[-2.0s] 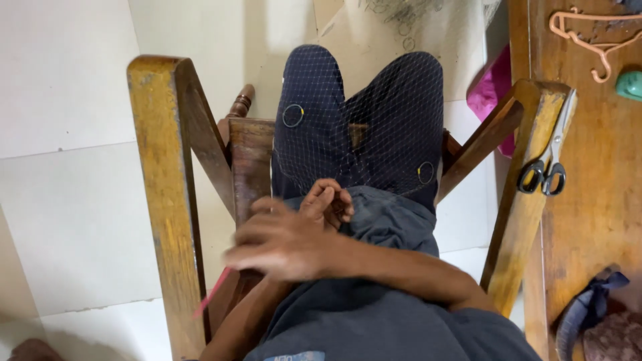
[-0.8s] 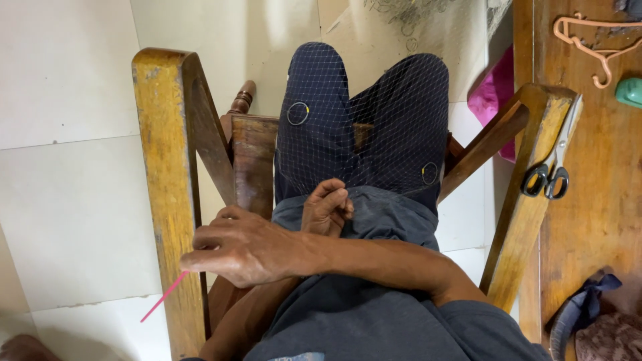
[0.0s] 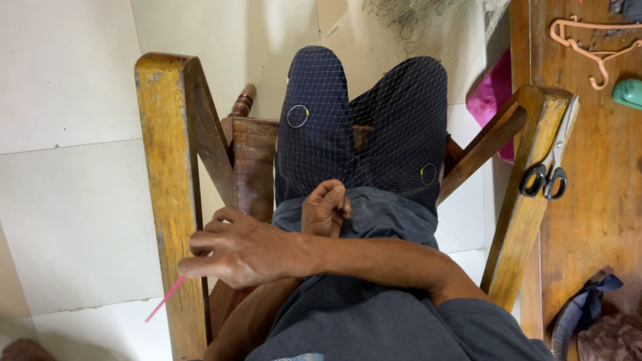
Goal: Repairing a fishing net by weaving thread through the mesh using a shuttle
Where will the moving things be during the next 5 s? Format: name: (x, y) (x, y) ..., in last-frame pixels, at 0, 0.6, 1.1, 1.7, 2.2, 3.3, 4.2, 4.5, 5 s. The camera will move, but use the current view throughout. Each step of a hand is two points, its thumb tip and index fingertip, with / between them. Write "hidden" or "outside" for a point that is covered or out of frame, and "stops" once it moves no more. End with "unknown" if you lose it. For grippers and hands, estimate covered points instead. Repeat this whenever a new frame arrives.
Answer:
pink netting shuttle: (171, 293) (361, 180) (365, 195) (336, 177) (317, 157) (210, 357) (360, 170) (369, 181) (355, 186)
left hand: (341, 188)/(342, 186) (341, 188)/(340, 191) (342, 189)/(340, 190) (345, 186)/(345, 189) (347, 187)/(349, 190) (348, 201)/(346, 206) (328, 183)/(342, 193) stops
right hand: (200, 261)/(183, 273) (383, 184)/(375, 175) (383, 206)/(374, 196) (349, 191)/(349, 167) (322, 166)/(331, 169) (232, 359)/(209, 345) (376, 166)/(370, 165) (386, 173)/(378, 176) (370, 182)/(367, 178)

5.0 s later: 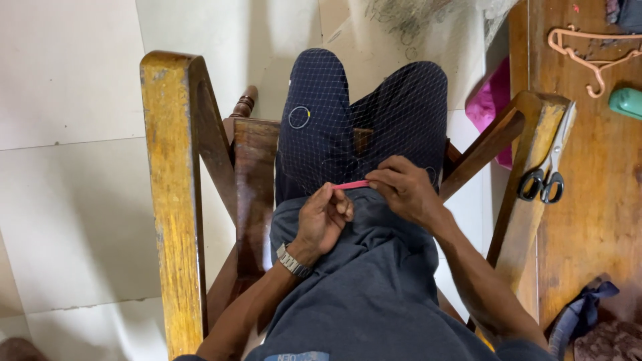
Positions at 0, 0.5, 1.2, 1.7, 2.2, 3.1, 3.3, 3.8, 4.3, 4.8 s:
pink netting shuttle: (355, 185) (343, 186) (290, 223) (286, 259) (280, 309) (367, 178) (357, 184) (330, 189) (256, 289) (213, 318)
left hand: (328, 184)/(342, 194) (333, 187)/(340, 197) (332, 187)/(341, 198) (331, 186)/(341, 199) (330, 182)/(341, 181) (325, 187)/(329, 189) (326, 188)/(331, 189) (330, 188)/(333, 190) (330, 196)/(342, 188) (337, 201)/(342, 192)
right hand: (370, 181)/(367, 177) (356, 179)/(352, 172) (315, 208)/(312, 200) (252, 355)/(247, 360) (298, 300)/(300, 301) (380, 171)/(383, 175) (372, 175)/(376, 181) (349, 188)/(339, 181) (314, 220)/(315, 228) (238, 282)/(236, 291)

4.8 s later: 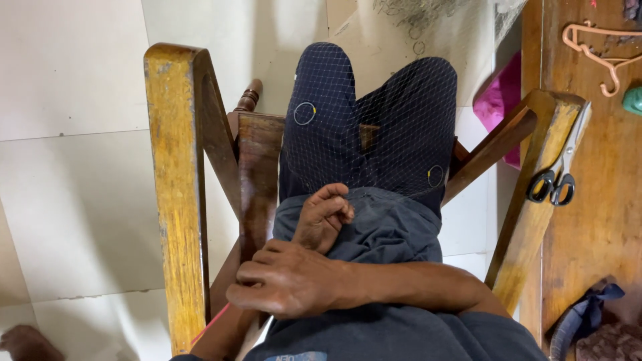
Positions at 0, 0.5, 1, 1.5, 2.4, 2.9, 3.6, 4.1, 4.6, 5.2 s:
pink netting shuttle: (216, 318) (205, 311) (202, 318) (212, 336) (212, 327) (205, 330) (205, 327) (204, 323) stops
left hand: (342, 199)/(346, 190) (348, 199)/(343, 193) (345, 194)/(342, 196) (344, 196)/(342, 201) (327, 206)/(318, 214) (348, 199)/(344, 191) (344, 193)/(345, 192) (346, 197)/(342, 188) (343, 193)/(343, 189) (343, 193)/(343, 188)
right hand: (241, 282)/(239, 291) (244, 282)/(224, 288) (241, 284)/(225, 292) (232, 292)/(223, 307) (242, 298)/(230, 300) (239, 297)/(223, 303) (240, 299)/(224, 300) (240, 294)/(225, 298) (239, 296)/(225, 298) (239, 291)/(226, 297)

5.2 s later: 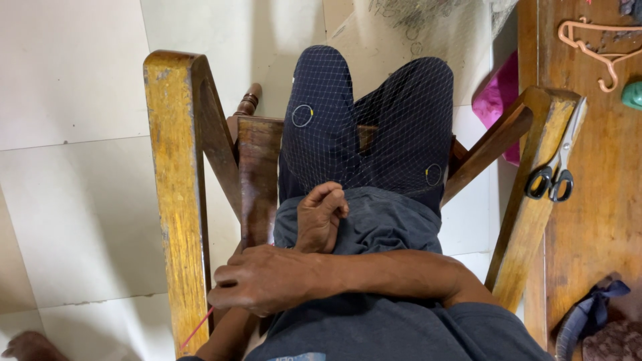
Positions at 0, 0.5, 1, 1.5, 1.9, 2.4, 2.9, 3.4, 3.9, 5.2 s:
pink netting shuttle: (202, 322) (203, 322) (202, 324) (211, 247) (255, 124) (291, 127) (365, 196) (351, 188) (324, 177) (346, 234)
fine mesh fishing net: (360, 129) (360, 129) (359, 129) (358, 129) (361, 126) (388, 126) (357, 129) stops
right hand: (238, 290)/(225, 296) (236, 291)/(225, 297) (235, 297)/(224, 301) (253, 226)/(239, 226) (279, 155)/(248, 126) (311, 136)/(295, 136) (386, 200)/(378, 192) (376, 199)/(366, 187) (327, 184)/(332, 181) (353, 222)/(338, 216)

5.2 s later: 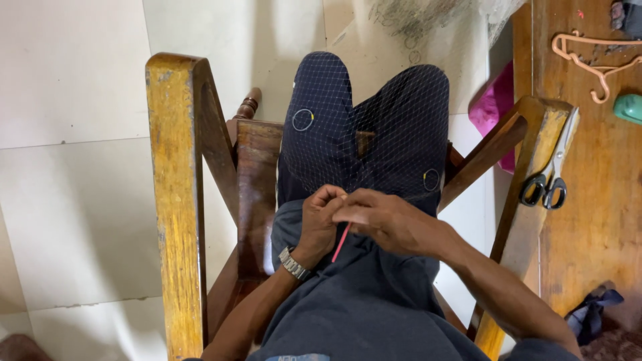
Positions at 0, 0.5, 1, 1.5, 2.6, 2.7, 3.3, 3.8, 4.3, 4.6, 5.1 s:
pink netting shuttle: (343, 238) (276, 342) (249, 345) (250, 347) (358, 192) (350, 193) (304, 216) (379, 46) (413, 55) (203, 310) (190, 301)
left hand: (345, 196)/(347, 194) (344, 201)/(342, 205) (335, 209)/(337, 204) (341, 205)/(337, 200) (333, 196)/(332, 192) (333, 196)/(332, 192) (331, 195)/(331, 194) (332, 195)/(331, 200) (333, 199)/(326, 203) (338, 201)/(323, 202) (335, 207)/(338, 194)
right hand: (350, 226)/(335, 219) (288, 343)/(263, 342) (273, 340)/(261, 331) (271, 333)/(266, 328) (372, 187)/(367, 187) (365, 190)/(361, 187) (325, 200)/(328, 195) (377, 30)/(373, 42) (405, 72)/(405, 77) (235, 296)/(237, 303) (215, 291)/(218, 293)

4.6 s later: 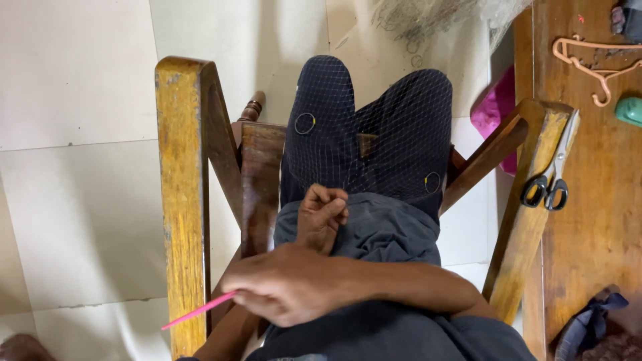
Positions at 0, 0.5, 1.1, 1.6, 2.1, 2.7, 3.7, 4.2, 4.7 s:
pink netting shuttle: (211, 305) (198, 297) (190, 299) (192, 294) (346, 163) (366, 181) (360, 186) (310, 210) (319, 225)
fine mesh fishing net: (360, 138) (358, 137) (355, 137) (355, 137) (347, 134) (357, 137) stops
left hand: (342, 201)/(327, 203) (339, 207)/(342, 194) (348, 206)/(340, 197) (343, 196)/(339, 195) (332, 190)/(337, 193) (333, 191)/(337, 194) (336, 192)/(339, 195) stops
right hand: (242, 291)/(244, 298) (222, 287)/(225, 289) (216, 284)/(219, 287) (222, 279)/(219, 278) (362, 148)/(355, 150) (386, 172)/(381, 175) (377, 182)/(369, 181) (316, 210)/(317, 194) (332, 208)/(323, 201)

